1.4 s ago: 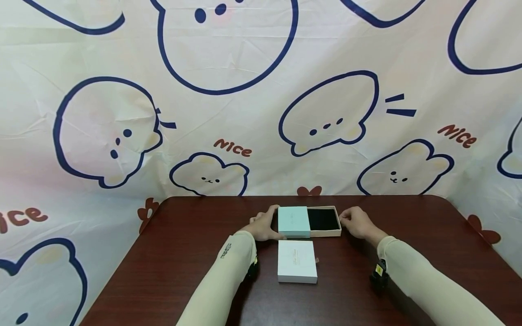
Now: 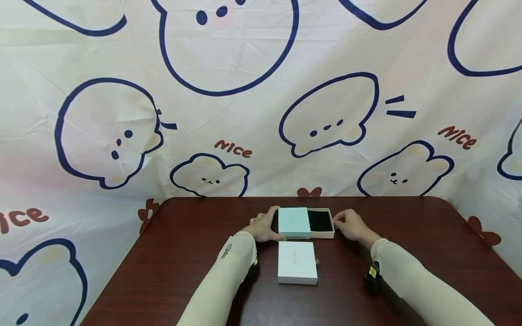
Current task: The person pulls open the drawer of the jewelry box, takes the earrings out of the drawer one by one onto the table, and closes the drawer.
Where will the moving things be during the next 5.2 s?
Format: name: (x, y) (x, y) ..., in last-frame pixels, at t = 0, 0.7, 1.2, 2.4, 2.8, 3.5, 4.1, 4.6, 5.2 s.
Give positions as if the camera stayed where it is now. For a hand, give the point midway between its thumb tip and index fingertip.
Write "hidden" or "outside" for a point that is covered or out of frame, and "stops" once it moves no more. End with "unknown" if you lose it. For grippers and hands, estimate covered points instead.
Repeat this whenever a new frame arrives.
right hand: (328, 224) (326, 223) (324, 223) (321, 223) (320, 223) (317, 223) (315, 223) stops

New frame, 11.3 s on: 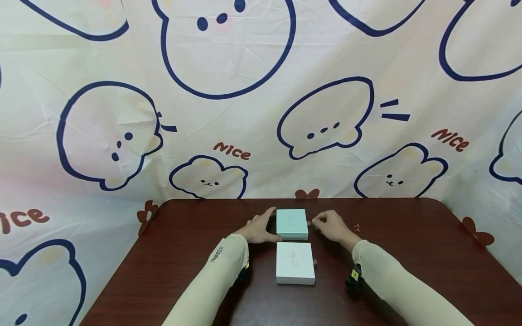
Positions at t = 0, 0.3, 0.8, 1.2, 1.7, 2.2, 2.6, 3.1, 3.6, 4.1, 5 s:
left hand: (274, 222) (273, 222) (269, 220) (267, 221) (266, 224) (266, 227) (267, 232) (269, 240) (271, 247) (276, 255) (278, 256)
right hand: (307, 222) (308, 222) (310, 223) (311, 224) (312, 227) (313, 231) (315, 235) (314, 242) (315, 252) (313, 259) (309, 261)

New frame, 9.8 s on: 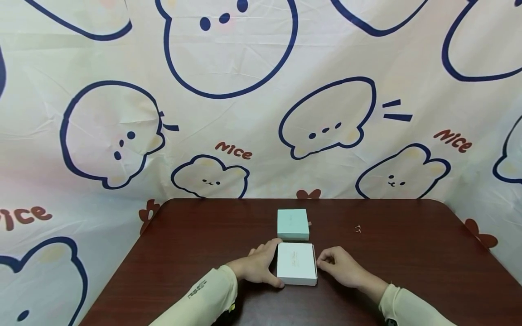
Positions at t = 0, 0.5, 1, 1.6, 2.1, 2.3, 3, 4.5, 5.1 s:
right hand: (311, 265) (312, 265) (313, 265) (313, 265) (314, 265) (315, 265) (316, 265) (321, 265) (322, 265)

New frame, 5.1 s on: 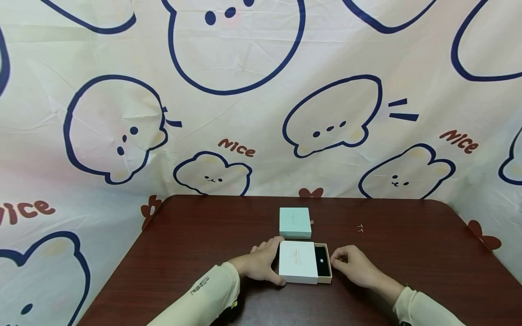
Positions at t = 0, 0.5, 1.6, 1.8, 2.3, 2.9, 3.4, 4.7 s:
right hand: (324, 264) (326, 264) (329, 263) (329, 264) (330, 264) (330, 264) (332, 264) (335, 264)

